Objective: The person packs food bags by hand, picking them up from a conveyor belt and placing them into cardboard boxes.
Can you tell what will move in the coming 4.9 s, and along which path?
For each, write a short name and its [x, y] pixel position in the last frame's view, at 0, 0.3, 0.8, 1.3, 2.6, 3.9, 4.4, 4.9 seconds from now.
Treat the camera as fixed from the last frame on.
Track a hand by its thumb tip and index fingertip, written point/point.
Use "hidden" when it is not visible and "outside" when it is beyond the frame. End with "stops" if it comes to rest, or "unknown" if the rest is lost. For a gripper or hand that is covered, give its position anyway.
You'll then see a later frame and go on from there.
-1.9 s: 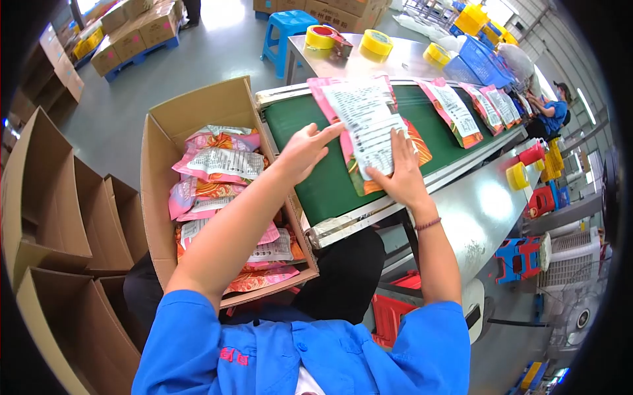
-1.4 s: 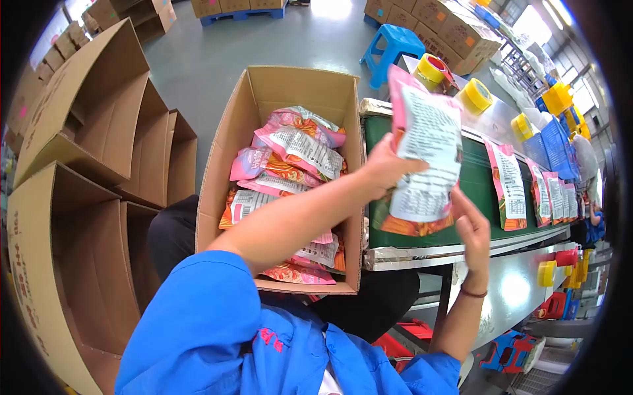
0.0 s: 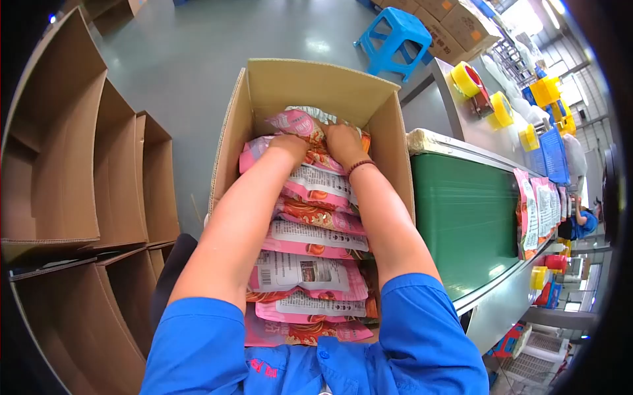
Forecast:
open cardboard box: [312, 202] [312, 202] [312, 202] [306, 219] [307, 225] [514, 47] stops
open cardboard box: [54, 133] [54, 133] [54, 133] [54, 133] [54, 133] hidden outside [280, 161]
pink food bag: [297, 138] [309, 140] [332, 195] hidden hidden hidden hidden hidden
pink food bag: [526, 212] [526, 212] [492, 178] [307, 162] [295, 288] hidden hidden hidden
pink food bag: [543, 206] [543, 206] [543, 206] [543, 206] [531, 204] [503, 335] stops
pink food bag: hidden [554, 219] [554, 219] [554, 219] hidden [511, 214] [568, 281] [524, 302]
left hand: [293, 155]/[305, 148] [298, 183]/[301, 157] [227, 284]/[201, 252] [220, 305]/[209, 274] [214, 312]/[225, 288] unknown
right hand: [329, 137]/[318, 125] [334, 149]/[322, 120] [504, 231]/[529, 218] [331, 268]/[328, 241] [546, 271]/[557, 260] [524, 252]/[544, 229] [554, 330]/[566, 324] [522, 315]/[536, 312]

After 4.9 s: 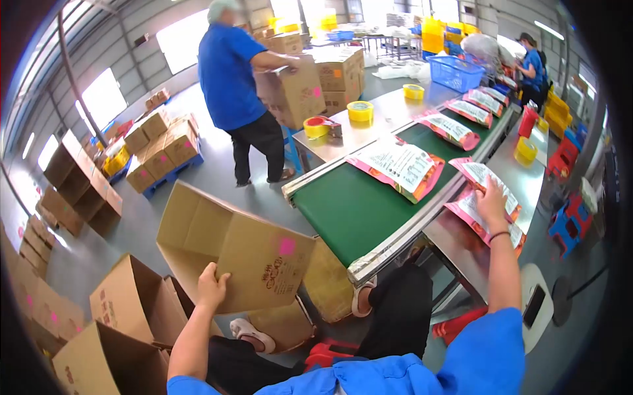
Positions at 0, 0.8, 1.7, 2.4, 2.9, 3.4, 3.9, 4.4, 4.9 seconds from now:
open cardboard box: [237, 249] [273, 272] stops
pink food bag: [398, 166] [322, 191] [243, 274] [286, 299] [313, 330] [319, 331] stops
pink food bag: [448, 128] [448, 128] [378, 170] [241, 253] [299, 310] [300, 309] [309, 309] stops
pink food bag: [470, 112] [470, 112] [470, 112] [470, 112] [470, 112] [470, 112] [470, 112] [310, 225] [264, 247]
pink food bag: [485, 102] [485, 102] [485, 102] [485, 102] [485, 102] [485, 102] [485, 102] [398, 160] [349, 168]
left hand: [228, 275]/[220, 272] [297, 355]/[296, 350] [249, 305]/[255, 289] [281, 306]/[286, 297] [311, 328]/[311, 324] [314, 334]/[313, 333] [281, 240]/[292, 245] [296, 223]/[298, 218] [260, 256]/[260, 247]
right hand: [479, 194]/[491, 176] [359, 220]/[361, 184] [360, 185]/[373, 145] [259, 251]/[248, 239] [321, 312]/[305, 308] [315, 308]/[312, 307] [252, 207]/[252, 182] [368, 182]/[374, 149] [302, 159]/[300, 149]

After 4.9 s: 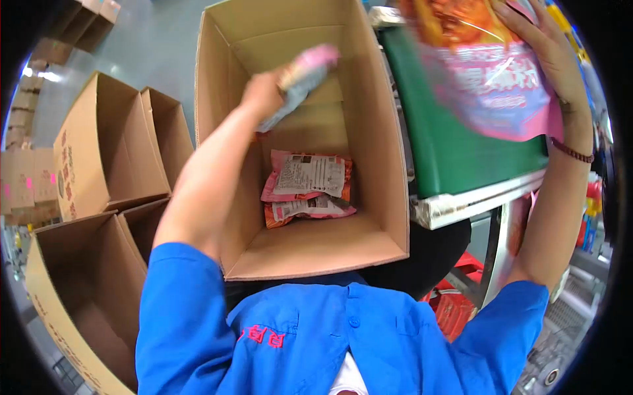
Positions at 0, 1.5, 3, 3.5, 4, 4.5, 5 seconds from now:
pink food bag: hidden [560, 225] [309, 110] [292, 98] hidden hidden hidden
pink food bag: [297, 87] [314, 174] [314, 174] [314, 174] [314, 174] hidden hidden
pink food bag: [485, 64] [319, 145] [319, 145] [319, 145] [319, 145] hidden hidden
pink food bag: [594, 156] [594, 156] [276, 138] [286, 142] [286, 142] hidden hidden
pink food bag: hidden hidden hidden [467, 109] outside [286, 72] [281, 82]
pink food bag: hidden [566, 120] [566, 120] [566, 120] [524, 89] [552, 79] [284, 44]
left hand: [281, 94]/[286, 81] [474, 104]/[433, 91] [301, 143]/[303, 140] [398, 56]/[418, 70] [305, 20]/outside [294, 70]/[297, 59] [287, 86]/[286, 84]
right hand: [492, 17]/outside [555, 188]/[582, 182] [310, 120]/[304, 105] outside [538, 119]/[549, 89] [563, 90]/[566, 57] [285, 37]/[265, 30]

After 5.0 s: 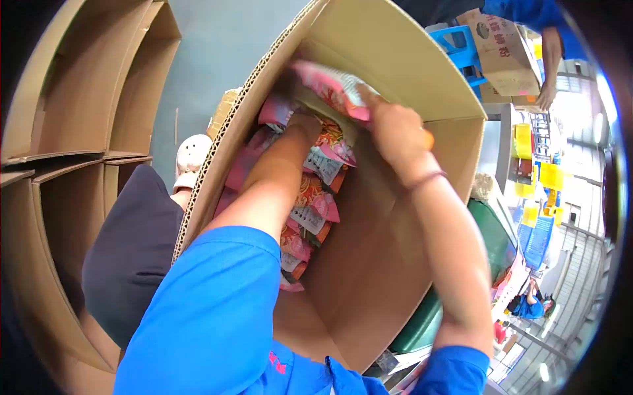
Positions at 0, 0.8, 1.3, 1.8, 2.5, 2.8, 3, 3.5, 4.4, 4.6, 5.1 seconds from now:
pink food bag: [435, 365] [435, 365] [435, 365] [435, 365] [435, 365] [435, 365] [449, 363] [445, 358] [489, 370] [526, 334] [314, 214]
pink food bag: [312, 130] [429, 240] hidden hidden hidden hidden hidden hidden hidden hidden hidden
pink food bag: [346, 97] [358, 134] [358, 134] [358, 134] [358, 134] [358, 134] hidden hidden hidden hidden hidden
pink food bag: hidden [514, 314] [489, 301] [366, 280] [238, 278] [276, 310] stops
pink food bag: [518, 325] [518, 325] [513, 296] [519, 276] [281, 243] [317, 280] [300, 280] stops
pink food bag: hidden [518, 331] [518, 331] [518, 331] [518, 331] [518, 331] [518, 331] [518, 331] [528, 290] [366, 245] [268, 261]
left hand: [311, 134]/[310, 128] [499, 234]/[477, 178] [495, 300]/[487, 282] [336, 304]/[368, 276] [278, 322]/[297, 309] [326, 338]/[323, 323] [431, 345]/[423, 332] [507, 313]/[492, 292] [509, 257]/[503, 229] [308, 234]/[309, 224] [290, 291]/[291, 278]
right hand: [375, 119]/[364, 91] [501, 312]/[523, 308] [504, 294]/[525, 289] [527, 281]/[533, 270] [282, 294]/[281, 268] [469, 386]/[495, 370] [437, 381]/[465, 376] [435, 380]/[457, 372] outside [514, 380]/[524, 367] [312, 257]/[322, 234]

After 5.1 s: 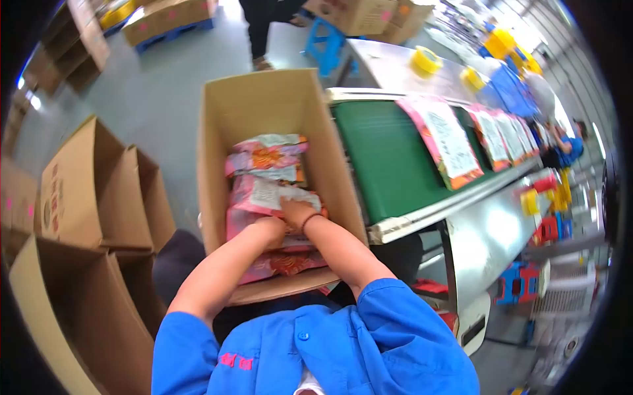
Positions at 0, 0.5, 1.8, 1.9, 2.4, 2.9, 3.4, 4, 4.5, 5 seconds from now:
pink food bag: [275, 197] [292, 204] [292, 204] [292, 204] [292, 204] hidden hidden hidden hidden hidden
pink food bag: [252, 225] [286, 226] [286, 226] [286, 226] [286, 226] hidden hidden hidden hidden hidden
pink food bag: [442, 139] [413, 139] [260, 191] [259, 194] [270, 190] hidden hidden hidden hidden hidden
pink food bag: [489, 136] [489, 136] [249, 108] [262, 147] [286, 161] [286, 161] hidden hidden hidden hidden
pink food bag: [508, 136] [508, 136] [508, 136] [508, 136] [508, 136] [440, 139] [382, 98] [256, 150] [253, 157] [284, 144]
pink food bag: hidden [508, 135] [508, 135] [508, 135] [508, 135] [508, 135] [467, 133] [289, 71] [269, 132] [294, 122]
pink food bag: hidden hidden hidden hidden [502, 137] [502, 137] [502, 137] [502, 137] [502, 137] [450, 130]
left hand: [277, 239]/[278, 235] [368, 138]/[363, 141] [264, 193]/[275, 184] [266, 196]/[276, 186] [270, 204]/[274, 192] [433, 137]/[416, 140] [386, 95]/[375, 82] [265, 149]/[268, 149] [261, 160]/[266, 153] [291, 130]/[274, 111]
right hand: [286, 218]/[283, 203] [424, 158]/[444, 136] [278, 114]/[272, 107] [281, 159]/[274, 153] [404, 80]/[403, 71] [444, 170]/[461, 147] [470, 145]/[478, 119] [309, 61]/[305, 52] [272, 132]/[267, 123] [475, 132]/[488, 129]

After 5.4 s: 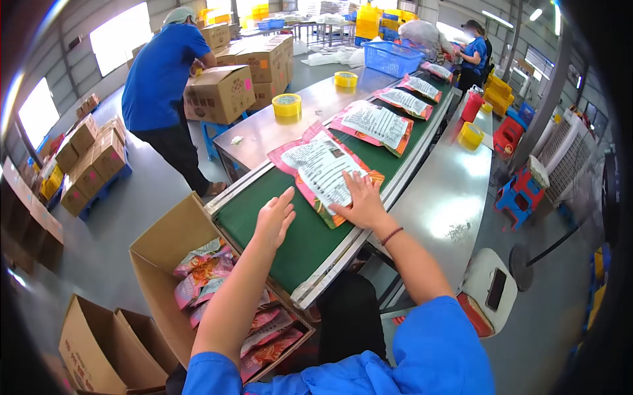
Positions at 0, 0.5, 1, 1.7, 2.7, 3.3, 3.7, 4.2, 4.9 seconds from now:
pink food bag: [324, 173] [302, 199] [196, 277] [254, 353] [257, 359] stops
pink food bag: [374, 124] [357, 135] [328, 148] [247, 324] [263, 325] stops
pink food bag: [404, 102] [404, 102] [404, 102] [404, 102] [323, 173] [291, 190] [205, 301] [222, 328] [235, 319]
pink food bag: [420, 87] [420, 87] [420, 87] [420, 87] [420, 87] [368, 125] [313, 111] [219, 297] [225, 289]
left hand: [287, 192]/[284, 197] [293, 190]/[289, 187] [188, 311]/[186, 304] [264, 359]/[265, 344] [283, 205]/[269, 203] [261, 195]/[254, 190] [203, 311]/[208, 294] [232, 340]/[237, 334] [198, 297]/[184, 287]
right hand: [334, 207]/[348, 173] [346, 163]/[349, 137] [337, 150]/[325, 133] [269, 339]/[245, 330] [341, 203]/[355, 167] [367, 138]/[367, 113] [325, 143]/[323, 127] [238, 299]/[222, 291] [338, 287]/[333, 264]

